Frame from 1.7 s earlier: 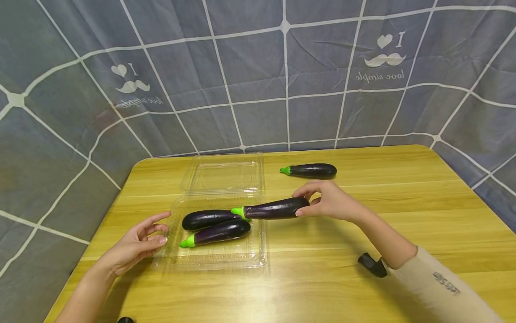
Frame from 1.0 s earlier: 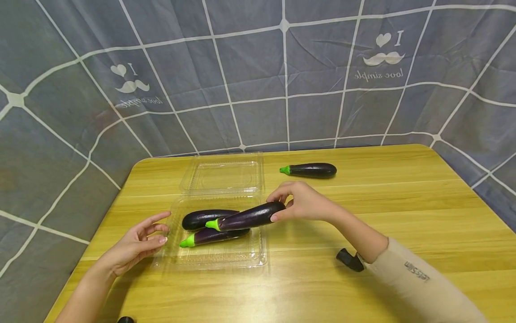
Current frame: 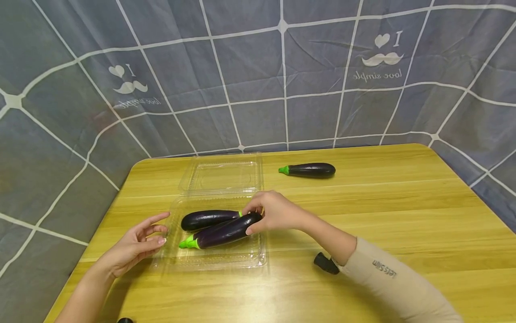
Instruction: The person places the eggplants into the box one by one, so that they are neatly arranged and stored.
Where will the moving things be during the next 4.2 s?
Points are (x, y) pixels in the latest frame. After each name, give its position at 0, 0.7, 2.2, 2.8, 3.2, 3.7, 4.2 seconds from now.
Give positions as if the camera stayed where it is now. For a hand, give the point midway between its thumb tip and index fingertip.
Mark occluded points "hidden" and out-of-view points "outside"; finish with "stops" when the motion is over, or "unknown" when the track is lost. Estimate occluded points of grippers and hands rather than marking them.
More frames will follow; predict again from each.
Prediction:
purple eggplant with green stem: (227, 232) (219, 241) (212, 248) stops
right hand: (242, 227) (232, 234) (226, 243) (234, 224) (252, 209) (277, 199) (298, 191)

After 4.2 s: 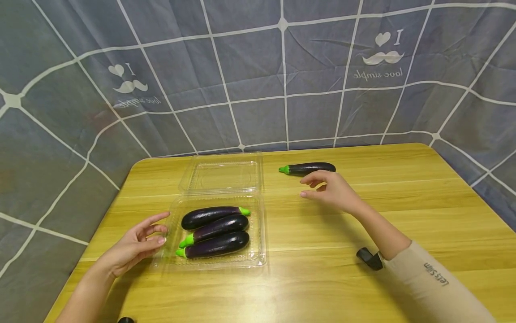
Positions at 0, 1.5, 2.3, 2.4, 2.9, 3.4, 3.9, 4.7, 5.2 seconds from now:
purple eggplant with green stem: (310, 169) (307, 171) (307, 172) (306, 172) (306, 171) (305, 172) (304, 176) (299, 173) (286, 174)
right hand: (298, 190) (323, 161) (319, 164) (318, 164) (318, 167) (317, 170) (316, 173) (313, 172) (303, 170)

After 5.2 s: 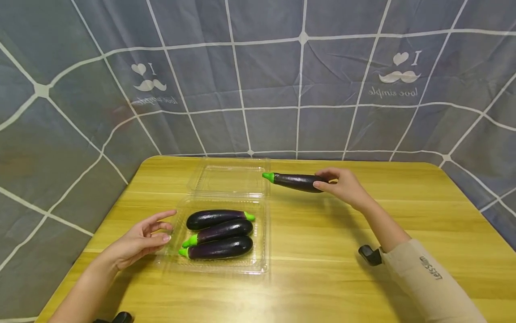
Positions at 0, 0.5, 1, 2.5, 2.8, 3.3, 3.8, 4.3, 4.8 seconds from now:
purple eggplant with green stem: (296, 182) (287, 184) (277, 187) (233, 206) (227, 211) (222, 216) stops
right hand: (312, 180) (303, 182) (293, 184) (249, 200) (243, 203) (236, 208) (232, 210) stops

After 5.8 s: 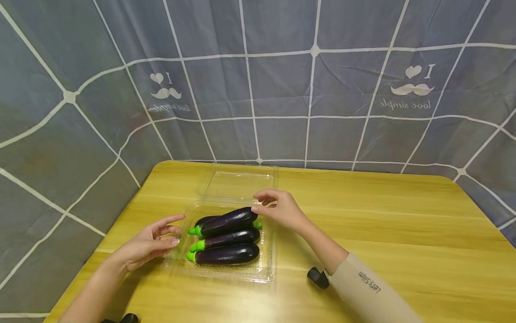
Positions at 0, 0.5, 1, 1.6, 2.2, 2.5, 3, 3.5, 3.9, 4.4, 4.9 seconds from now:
clear plastic clamshell box: (230, 221) (230, 221) (230, 221) (230, 221) (230, 221) (231, 219) (232, 217) (231, 212) (231, 208) stops
right hand: (250, 203) (271, 190) (276, 191) (274, 196) (274, 198) (274, 198) (274, 196) (274, 196) (274, 198) (273, 201) (273, 204)

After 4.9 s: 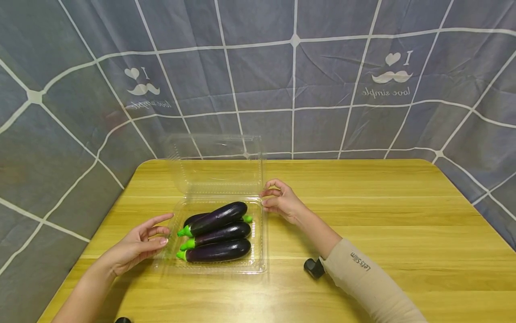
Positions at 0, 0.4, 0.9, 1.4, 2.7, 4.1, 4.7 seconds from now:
clear plastic clamshell box: (214, 205) (212, 210) (211, 221) (211, 229) (212, 233) stops
right hand: (260, 198) (261, 199) (263, 202) (263, 203) (263, 208) (261, 200) (262, 206)

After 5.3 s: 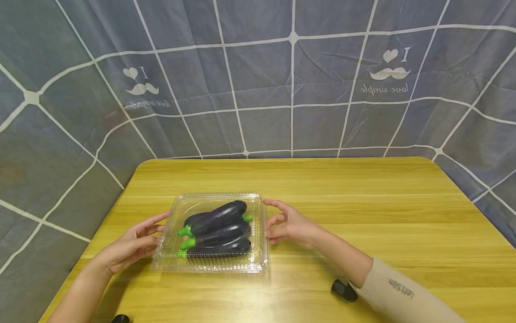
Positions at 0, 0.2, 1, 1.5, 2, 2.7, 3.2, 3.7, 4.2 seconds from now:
left hand: (162, 227) (162, 228) (160, 230) (160, 238) stops
right hand: (262, 218) (261, 225) (260, 237) (259, 237) (259, 233) (259, 234) (259, 235) (257, 238) unknown

